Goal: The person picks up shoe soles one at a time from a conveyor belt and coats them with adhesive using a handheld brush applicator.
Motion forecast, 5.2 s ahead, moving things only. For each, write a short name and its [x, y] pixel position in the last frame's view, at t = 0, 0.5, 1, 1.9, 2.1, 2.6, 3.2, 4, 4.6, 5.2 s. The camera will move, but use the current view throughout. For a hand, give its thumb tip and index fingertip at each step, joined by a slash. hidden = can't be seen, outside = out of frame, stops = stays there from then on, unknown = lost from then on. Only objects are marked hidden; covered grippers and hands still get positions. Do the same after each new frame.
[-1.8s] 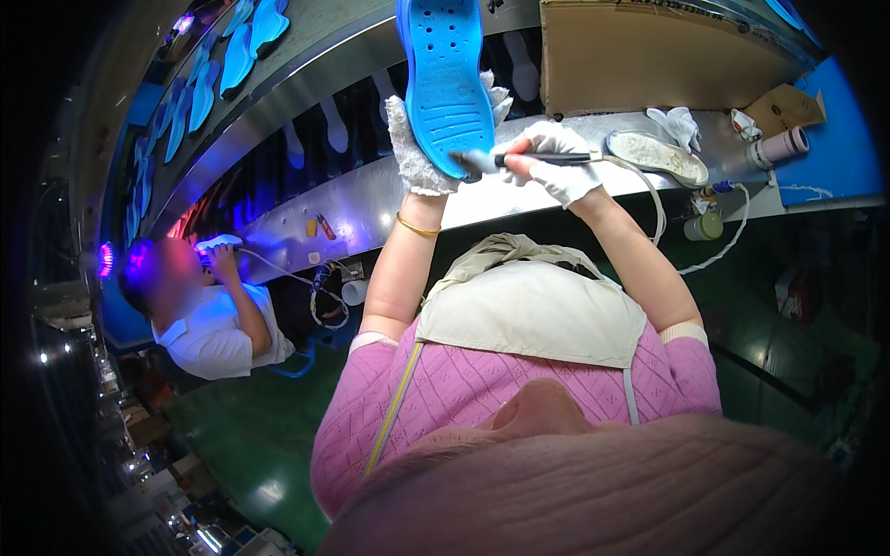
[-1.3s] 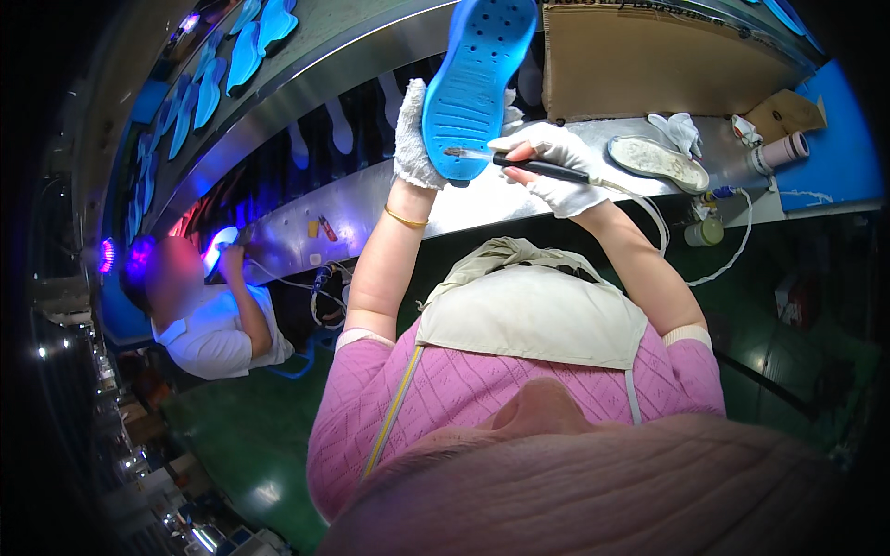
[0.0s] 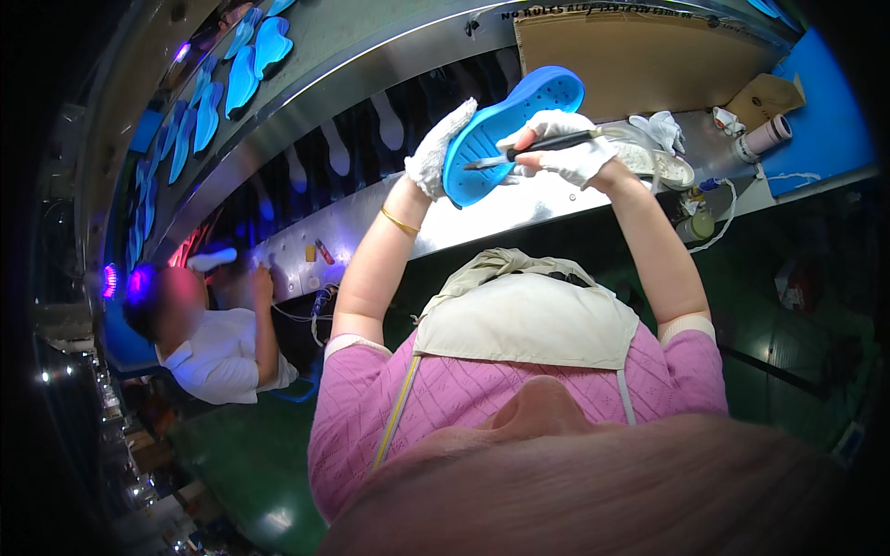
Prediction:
black-handled adhesive brush: [531, 149] [535, 147] [567, 106] [576, 129] [552, 125] [553, 137] [552, 137] [486, 140] [502, 193] [480, 184]
blue shoe sole: [509, 131] [489, 125] [482, 116] outside stops
blue shoe sole: [273, 46] [273, 46] [273, 46] [273, 46] [273, 46] [231, 72] [411, 194] [450, 176] [444, 201] [389, 136]
left hand: [468, 101]/[509, 120] [441, 118]/[496, 121] [434, 123]/[473, 107] [341, 36]/[336, 18] [302, 50]/[283, 32] [245, 92]/[234, 85] [352, 102]/[391, 122] [390, 144]/[451, 124] [393, 165]/[459, 153] [354, 149]/[436, 101]
right hand: [527, 159]/[526, 147] [532, 153]/[534, 139] [550, 123]/[553, 114] [564, 136]/[572, 122] [547, 132]/[552, 120] [540, 145]/[547, 135] [537, 139]/[545, 128] [467, 153]/[473, 134] [488, 204]/[488, 192] [469, 191]/[469, 180]

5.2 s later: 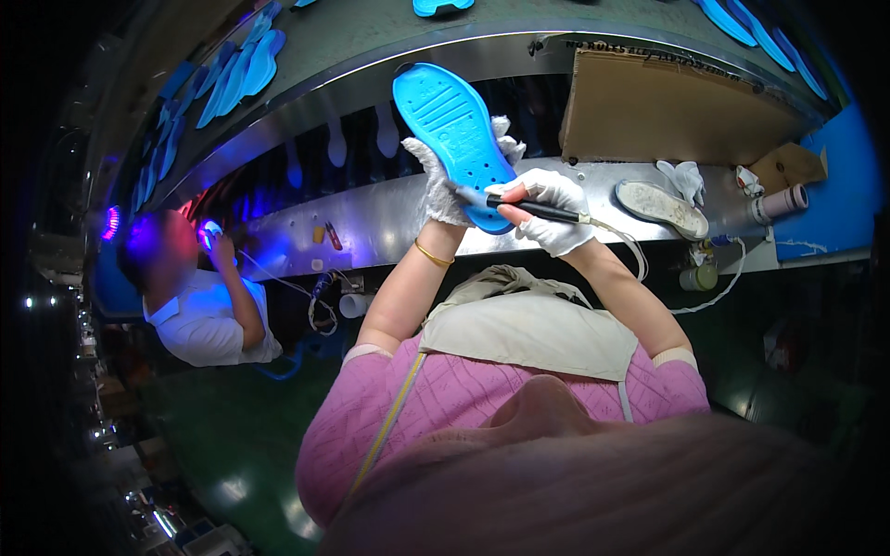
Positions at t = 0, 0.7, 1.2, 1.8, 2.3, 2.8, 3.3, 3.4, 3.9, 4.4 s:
black-handled adhesive brush: [520, 206] [524, 194] [532, 201] [533, 195] [569, 165] [571, 151] [540, 210] [540, 192] [559, 172] [519, 215]
blue shoe sole: [456, 143] [447, 128] [507, 141] [502, 156] [469, 116] [531, 192] [503, 170] [499, 168] [491, 140] [476, 124]
left hand: [400, 144]/[490, 114] [375, 149]/[470, 94] [451, 134]/[514, 112] [501, 116]/[503, 124] [394, 105]/[450, 98] [490, 156]/[535, 156] [456, 142]/[511, 134] [450, 141]/[507, 131] [426, 147]/[505, 124] [419, 142]/[489, 108]
right hand: [508, 209]/[510, 199] [520, 189]/[524, 185] [520, 215]/[523, 203] [526, 208]/[530, 197] [558, 177]/[565, 167] [560, 152]/[570, 147] [525, 204]/[529, 195] [526, 204]/[529, 194] [547, 179]/[549, 169] [515, 211]/[515, 204]

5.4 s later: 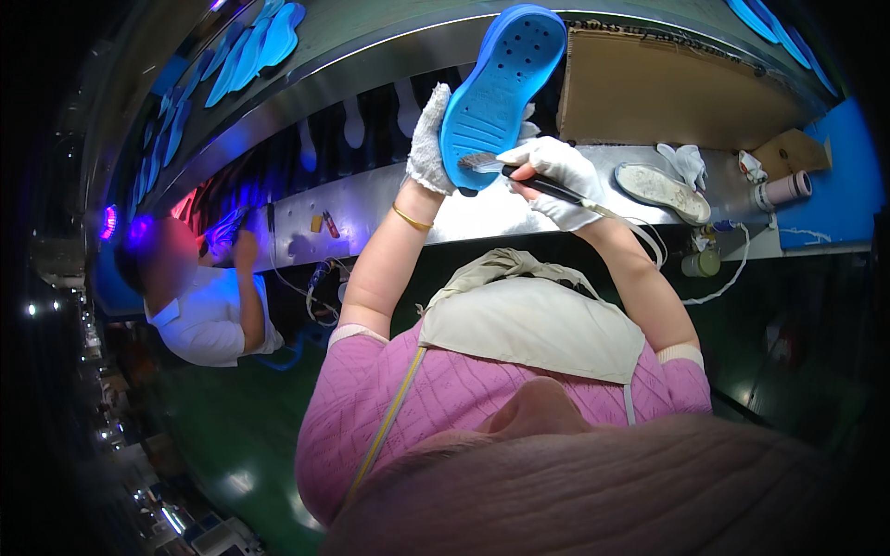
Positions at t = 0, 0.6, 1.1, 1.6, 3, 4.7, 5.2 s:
black-handled adhesive brush: [521, 175] [547, 173] [572, 168] [534, 197] [563, 205] [634, 158] [607, 163]
blue shoe sole: [498, 97] [548, 141] [559, 129] [524, 134] [513, 132] [449, 82] outside
left hand: [436, 85]/[510, 90] [512, 96]/[532, 124] [499, 91]/[544, 110] [469, 118]/[533, 118] [461, 122]/[508, 120] [393, 56]/[490, 56] [398, 29]/outside
right hand: [519, 191]/[520, 180] [536, 192]/[535, 180] [558, 180]/[563, 172] [525, 197]/[533, 185] [564, 212]/[559, 207] [654, 168]/[656, 155] [607, 167]/[616, 158]

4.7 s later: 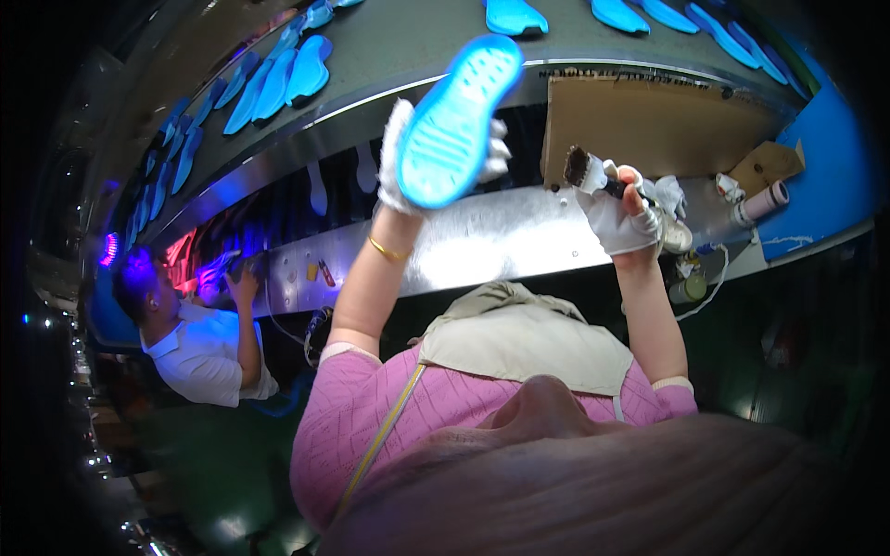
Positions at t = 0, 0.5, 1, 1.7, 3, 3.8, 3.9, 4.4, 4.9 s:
black-handled adhesive brush: [612, 185] [590, 196] [566, 192] [549, 184] [505, 180] [495, 252] [507, 247] [504, 225] [489, 237]
blue shoe sole: [456, 122] [381, 26] stops
blue shoe sole: [309, 69] [309, 69] [309, 69] [306, 65] [477, 231] [455, 250] [454, 251] [435, 191] [392, 178]
left hand: [402, 103]/[484, 104] [404, 80]/[386, 48] [290, 111]/[276, 86] [304, 104]/[302, 95] [420, 192]/[470, 176] [411, 191]/[466, 189] [412, 208]/[469, 204] [392, 192]/[465, 166] [355, 198]/[436, 143]
right hand: [630, 191]/[631, 180] [590, 199]/[597, 190] [564, 195]/[570, 186] [544, 189]/[551, 180] [488, 187]/[497, 176] [488, 257]/[492, 247] [500, 256]/[504, 245] [491, 231]/[494, 224] [476, 243]/[484, 238]

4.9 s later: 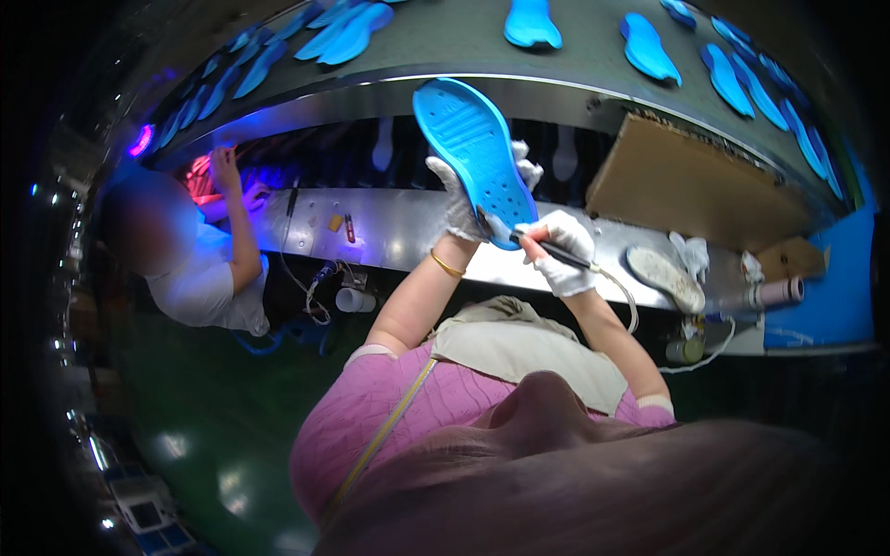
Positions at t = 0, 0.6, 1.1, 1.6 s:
black-handled adhesive brush: [534, 242] [563, 212] [559, 217] [555, 219]
blue shoe sole: [477, 160] [491, 157] [490, 153] [541, 163]
left hand: [420, 164]/[511, 139] [431, 162]/[514, 135] [438, 160]/[523, 135] [517, 140]/[551, 150]
right hand: [521, 244]/[529, 242] [572, 213]/[577, 209] [560, 222]/[565, 213] [549, 233]/[554, 228]

